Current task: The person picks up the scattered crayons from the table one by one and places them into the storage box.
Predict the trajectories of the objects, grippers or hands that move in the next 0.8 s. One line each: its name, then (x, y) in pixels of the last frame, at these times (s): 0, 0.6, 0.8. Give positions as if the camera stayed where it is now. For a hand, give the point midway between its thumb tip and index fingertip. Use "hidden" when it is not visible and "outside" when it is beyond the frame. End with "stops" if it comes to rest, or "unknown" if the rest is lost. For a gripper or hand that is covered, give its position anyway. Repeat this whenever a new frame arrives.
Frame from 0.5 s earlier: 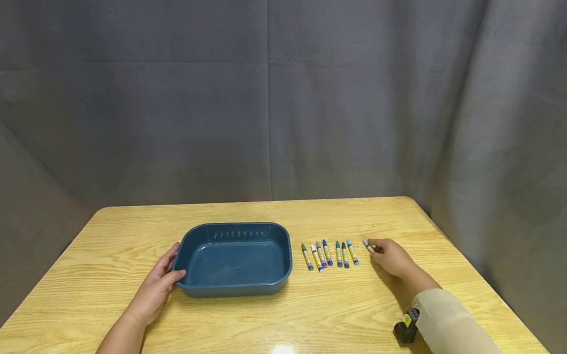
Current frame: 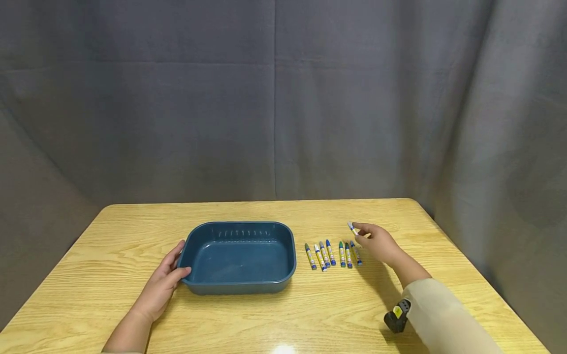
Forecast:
gray-blue crayon: (356, 233) (307, 221) (291, 222)
right hand: (351, 227) (305, 216) (293, 217)

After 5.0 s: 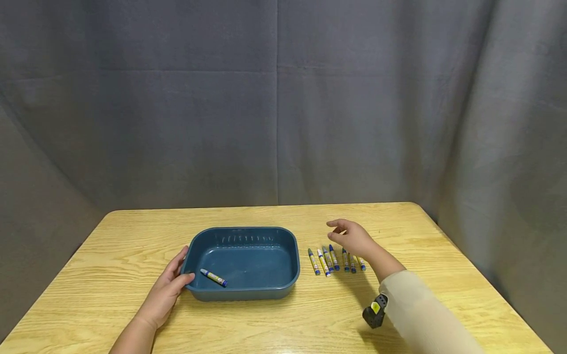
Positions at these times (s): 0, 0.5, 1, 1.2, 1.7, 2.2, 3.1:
light blue crayon: (361, 262) (361, 262) (361, 262) (360, 257) (359, 257) (361, 256) (324, 228)
right hand: (326, 227) (346, 237) (353, 245) (353, 247) (354, 248) (355, 246) (322, 221)

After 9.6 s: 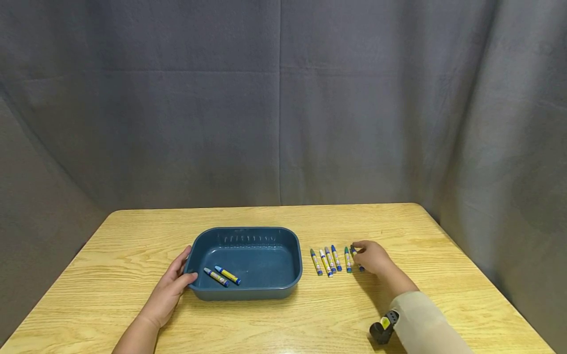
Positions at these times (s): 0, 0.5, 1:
dark navy crayon: (357, 258) (344, 242) (315, 231)
right hand: (352, 247) (340, 232) (315, 222)

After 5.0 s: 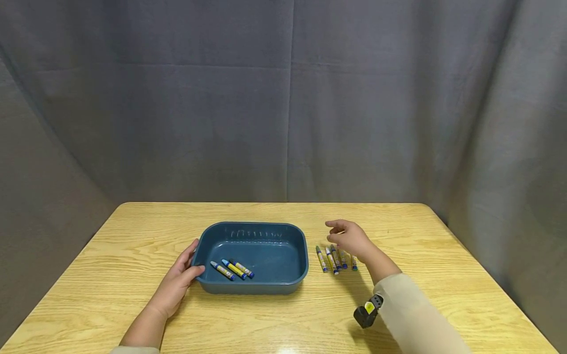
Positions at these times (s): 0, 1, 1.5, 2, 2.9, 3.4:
green crayon: (353, 260) (353, 260) (353, 257) (354, 255) (328, 226) (300, 222)

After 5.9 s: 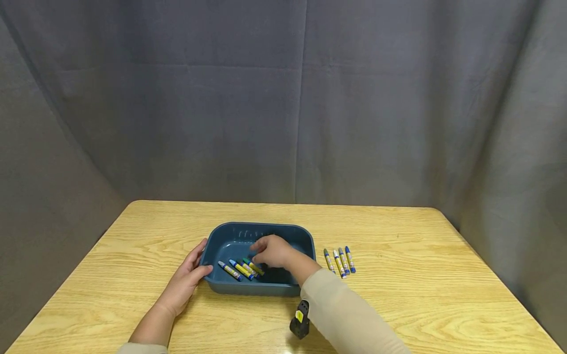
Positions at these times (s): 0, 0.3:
right hand: (255, 252) (263, 243)

